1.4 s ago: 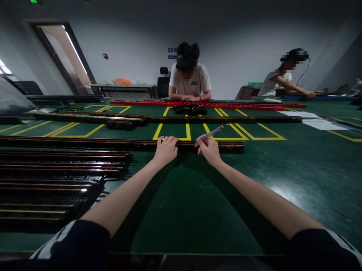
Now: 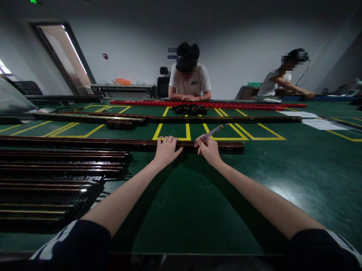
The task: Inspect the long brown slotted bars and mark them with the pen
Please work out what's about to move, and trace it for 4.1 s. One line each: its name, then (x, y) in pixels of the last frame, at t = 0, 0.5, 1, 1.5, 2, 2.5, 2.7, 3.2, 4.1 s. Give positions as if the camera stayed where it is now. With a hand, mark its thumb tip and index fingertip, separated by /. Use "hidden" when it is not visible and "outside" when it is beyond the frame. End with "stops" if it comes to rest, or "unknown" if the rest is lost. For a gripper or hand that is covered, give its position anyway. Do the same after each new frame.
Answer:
bundle of long brown slotted bars: (119, 145) (116, 144) (113, 145) (111, 145) (110, 144) (107, 144) stops
left hand: (181, 147)/(178, 141) (180, 146)/(178, 140) (176, 145)/(178, 140) (175, 145)/(178, 139) (175, 145)/(178, 140) (171, 145)/(178, 139) (172, 145)/(179, 140) (180, 146)/(178, 140) (177, 145)/(177, 140)

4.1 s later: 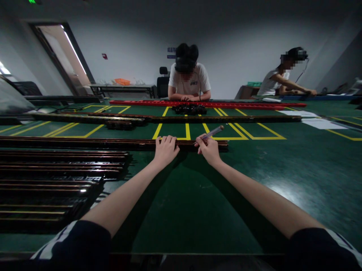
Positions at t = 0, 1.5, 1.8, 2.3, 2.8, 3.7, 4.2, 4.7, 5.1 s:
bundle of long brown slotted bars: (103, 144) (98, 144) (96, 144) (95, 144) (93, 144) (90, 144) (87, 144) stops

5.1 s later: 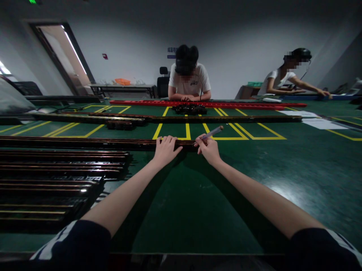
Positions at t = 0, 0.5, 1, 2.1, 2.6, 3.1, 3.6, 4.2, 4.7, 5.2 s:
bundle of long brown slotted bars: (85, 144) (85, 144) (84, 144) (81, 143) (80, 143) (79, 143) (78, 143) stops
grey marker pen: (209, 135) (209, 134) (209, 135) (210, 134) (212, 133) (211, 133) (211, 133) (214, 132) (214, 132) (219, 131)
left hand: (181, 146)/(177, 140) (181, 146)/(177, 140) (180, 146)/(176, 140) (175, 145)/(178, 140) (175, 145)/(178, 140) (174, 145)/(178, 139) (171, 146)/(178, 140) stops
right hand: (196, 137)/(196, 142) (195, 137)/(196, 142) (194, 137)/(196, 142) (196, 136)/(196, 142) (198, 134)/(199, 141) (197, 136)/(198, 141) (197, 136)/(198, 141) (200, 134)/(200, 141) (201, 133)/(201, 140) (206, 132)/(204, 139)

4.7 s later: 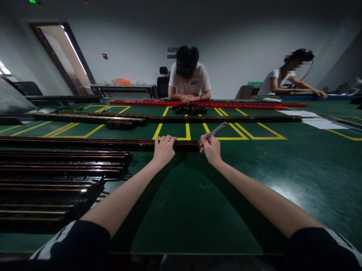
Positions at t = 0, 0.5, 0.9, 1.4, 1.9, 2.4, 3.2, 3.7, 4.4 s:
bundle of long brown slotted bars: (76, 144) (75, 144) (74, 143) (72, 143) (76, 143) (98, 143) (111, 144) (123, 143) (139, 144)
grey marker pen: (214, 132) (219, 131) (207, 148) (194, 152) (190, 151) (197, 148) (199, 148) (202, 146) (206, 147)
left hand: (169, 145)/(176, 139) (170, 145)/(174, 138) (170, 144)/(175, 138) (175, 145)/(180, 139) stops
right hand: (201, 133)/(201, 140) (206, 132)/(204, 139) (198, 137)/(195, 138) (189, 148)/(188, 147) (191, 147)/(189, 145) (197, 147)/(195, 145) (197, 147)/(198, 145) (204, 147)/(201, 143) (209, 147)/(205, 144)

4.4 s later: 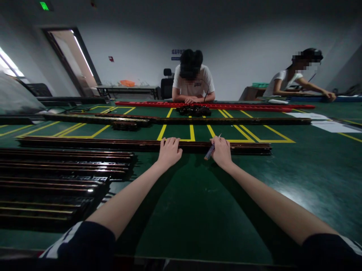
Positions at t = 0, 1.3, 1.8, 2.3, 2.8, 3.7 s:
bundle of long brown slotted bars: (144, 145) (161, 146) (166, 146) (178, 147) (185, 147) (188, 147)

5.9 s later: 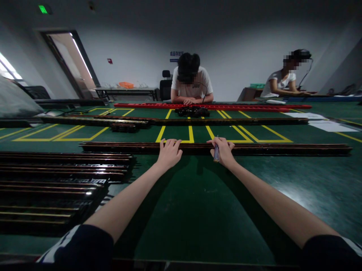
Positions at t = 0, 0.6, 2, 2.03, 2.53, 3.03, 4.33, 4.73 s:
bundle of long brown slotted bars: (217, 149) (226, 149) (238, 149) (239, 149) (250, 149) (254, 149) (273, 149) (282, 149)
grey marker pen: (217, 151) (220, 150) (215, 151) (215, 151) (216, 152) (217, 150) (217, 151) (224, 148)
right hand: (213, 150)/(212, 148) (217, 145)/(214, 147) (215, 150)/(210, 148) (215, 150)/(210, 148) (216, 151)/(211, 148) (219, 148)/(214, 146) (217, 149)/(212, 147) (223, 144)/(219, 145)

